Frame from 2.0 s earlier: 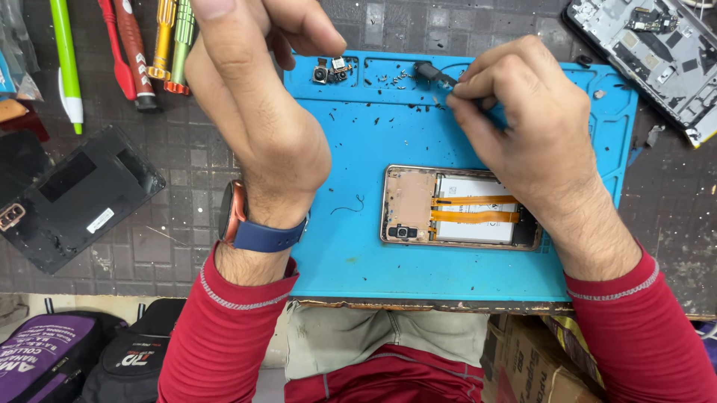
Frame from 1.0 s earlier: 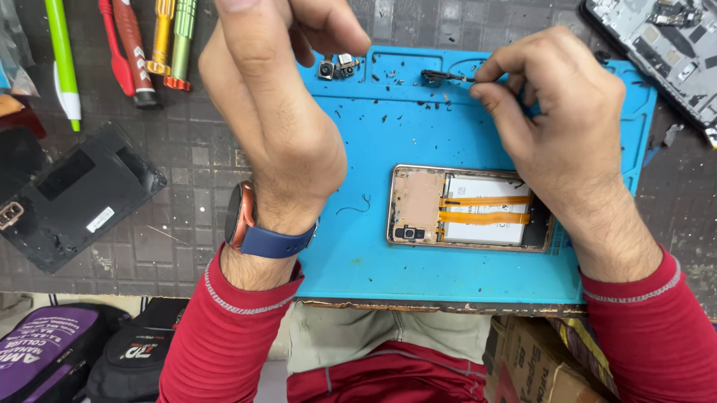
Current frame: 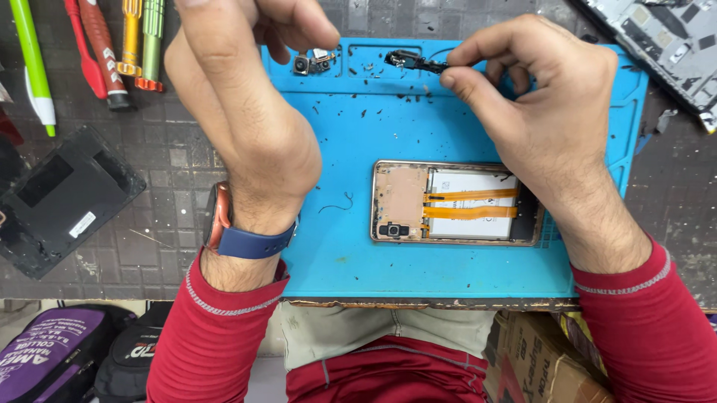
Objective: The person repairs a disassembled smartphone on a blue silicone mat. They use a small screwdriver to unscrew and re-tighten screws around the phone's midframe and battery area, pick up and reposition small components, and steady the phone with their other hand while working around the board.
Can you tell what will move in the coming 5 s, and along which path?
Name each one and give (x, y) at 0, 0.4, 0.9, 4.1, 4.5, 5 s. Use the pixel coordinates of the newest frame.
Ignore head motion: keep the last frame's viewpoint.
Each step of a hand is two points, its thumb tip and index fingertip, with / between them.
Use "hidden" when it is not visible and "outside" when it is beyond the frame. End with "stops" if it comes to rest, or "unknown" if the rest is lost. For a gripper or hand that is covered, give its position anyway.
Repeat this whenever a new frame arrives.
opened rose-gold smartphone with orange flex cables: (457, 203) (457, 203) (457, 203) (475, 139) (432, 78) (498, 127)
pink-red metal precision screwdriver: hidden hidden hidden hidden (520, 94) (570, 235)
long black phone component with wire: (418, 62) (400, 74) (414, 46) (666, 5) stops
left hand: (203, 18)/(312, 44) (188, 17)/(316, 48) (209, 16)/(313, 47) (466, 208)/(450, 110) (422, 101)/(407, 40) (450, 167)/(423, 171)
right hand: (451, 71)/(464, 63) (440, 92)/(443, 87) (468, 67)/(471, 64) unknown

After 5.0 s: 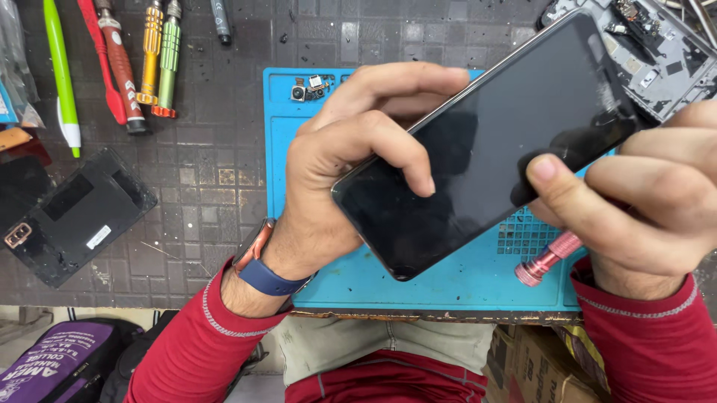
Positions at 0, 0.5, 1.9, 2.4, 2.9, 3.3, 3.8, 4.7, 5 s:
opened rose-gold smartphone with orange flex cables: (487, 146) (461, 185) (429, 198) stops
pink-red metal precision screwdriver: (563, 246) (618, 237) (584, 116) (524, 156) (532, 155) (521, 164) (517, 182) (516, 183) (522, 181)
left hand: (442, 184)/(417, 189) (438, 198)/(416, 159) (400, 243)/(408, 147) (409, 248)/(425, 152) (411, 247)/(429, 150) (411, 246)/(430, 150) (411, 245)/(427, 154) (415, 253)/(435, 164) (418, 254)/(431, 166)
right hand: (517, 196)/(527, 176) (502, 187)/(537, 171) (531, 142)/(629, 95) (486, 171)/(574, 130) (485, 166)/(580, 124) (488, 171)/(574, 147) (511, 183)/(557, 173) (525, 190)/(554, 173) (528, 183)/(556, 165)

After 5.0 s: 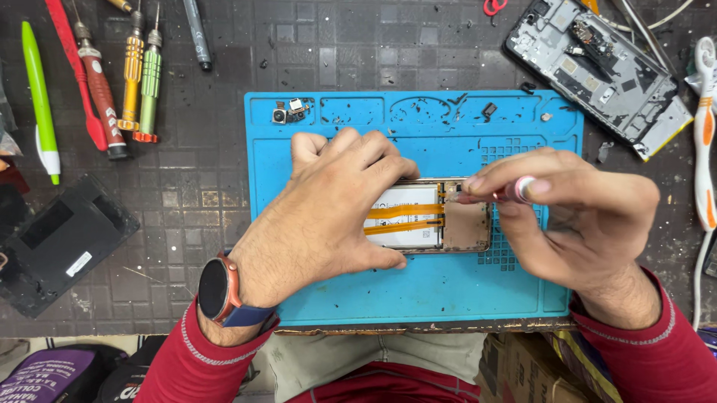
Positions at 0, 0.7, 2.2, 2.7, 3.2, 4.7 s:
pink-red metal precision screwdriver: (494, 195) (493, 193) (485, 204) (489, 205) (488, 206) (473, 208)
square camera module with round lens: (279, 115) (282, 114) hidden (586, 74) stops
left hand: (401, 267)/(410, 181) (301, 117)/(291, 98) (397, 76)/(394, 62) unknown
right hand: (501, 196)/(524, 180) (492, 199)/(539, 179) (479, 212)/(512, 200) (478, 215)/(506, 204) (475, 211)/(507, 202) (451, 218)/(485, 208)

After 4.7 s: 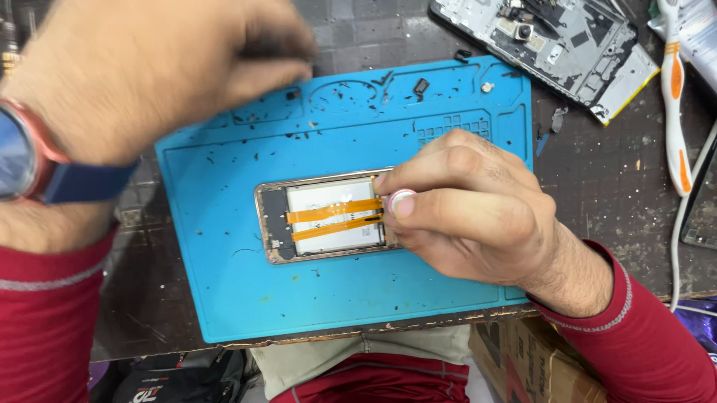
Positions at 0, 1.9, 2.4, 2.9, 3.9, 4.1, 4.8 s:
pink-red metal precision screwdriver: (394, 203) (410, 189) (411, 194) (410, 193) (424, 183) (427, 192) (430, 178)
right hand: (376, 215)/(401, 203) (404, 199)/(424, 181) (400, 202)/(419, 189) (421, 193)/(418, 193) (430, 186)/(458, 169) (433, 189)/(469, 165) (444, 172)/(478, 152)

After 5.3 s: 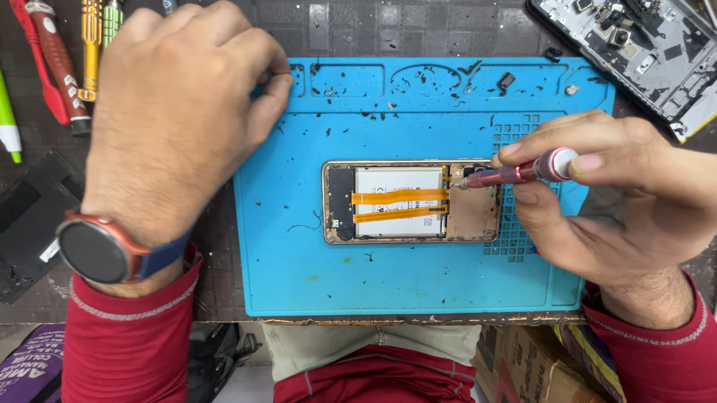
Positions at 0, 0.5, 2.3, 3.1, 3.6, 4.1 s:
pink-red metal precision screwdriver: (515, 175) (514, 176) (503, 188) (504, 197) (508, 202) (516, 189)
left hand: (274, 75)/(259, 81) (286, 30)/(281, 13) unknown
right hand: (525, 169)/(583, 152) (521, 172)/(577, 156) (491, 195)/(522, 184) (474, 203)/(527, 194) (502, 202)/(541, 183) (512, 183)/(576, 170)

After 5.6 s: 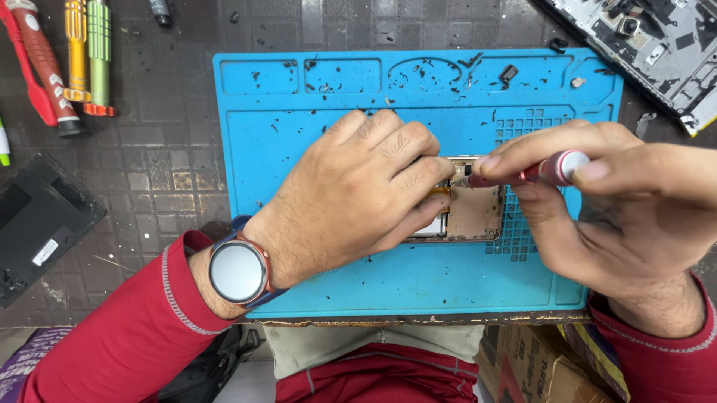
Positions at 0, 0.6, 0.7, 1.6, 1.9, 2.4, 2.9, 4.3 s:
pink-red metal precision screwdriver: (529, 174) (543, 153) (538, 152) (504, 173) (516, 183) (516, 177) (510, 171) (505, 178)
left hand: (440, 207)/(442, 169) (413, 154)/(400, 146) (420, 167)/(404, 152) (420, 254)/(438, 158) (413, 256)/(434, 158) stops
right hand: (523, 169)/(574, 153) (544, 152)/(627, 123) (539, 151)/(620, 120) (480, 181)/(538, 162) (487, 197)/(549, 177) (502, 184)/(547, 174) (510, 182)/(567, 164) (501, 191)/(546, 172)

